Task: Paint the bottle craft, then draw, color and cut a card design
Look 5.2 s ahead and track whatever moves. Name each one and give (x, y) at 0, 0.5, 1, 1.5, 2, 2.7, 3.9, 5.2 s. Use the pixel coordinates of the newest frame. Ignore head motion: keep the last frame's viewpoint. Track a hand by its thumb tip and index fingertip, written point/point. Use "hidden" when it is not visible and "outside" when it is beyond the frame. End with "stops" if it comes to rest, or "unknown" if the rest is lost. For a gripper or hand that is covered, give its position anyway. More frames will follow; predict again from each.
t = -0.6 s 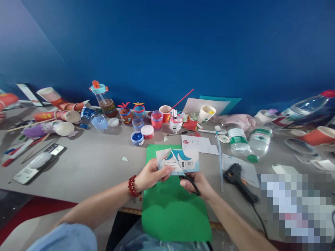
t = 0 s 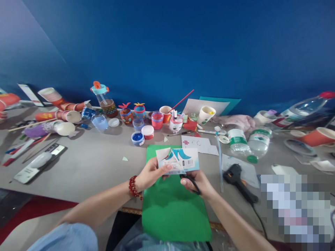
left hand: (172, 165)/(172, 167) (172, 165)/(173, 158) (173, 165)/(173, 159) (172, 164)/(173, 159) (173, 165)/(175, 161) (172, 165)/(173, 160) (174, 166)/(173, 163) (170, 160)/(166, 161)
right hand: (180, 181)/(178, 180) (181, 184)/(181, 186) (182, 183)/(182, 184) (182, 182)/(176, 181) (181, 185)/(183, 186) (181, 181)/(186, 188) (180, 182)/(186, 189) (177, 182)/(181, 187)

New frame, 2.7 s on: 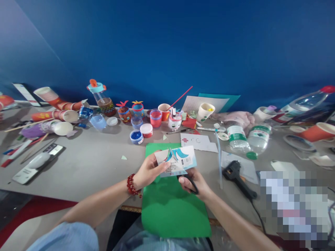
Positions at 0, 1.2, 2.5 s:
left hand: (171, 163)/(172, 158) (172, 164)/(171, 161) (168, 159)/(165, 159)

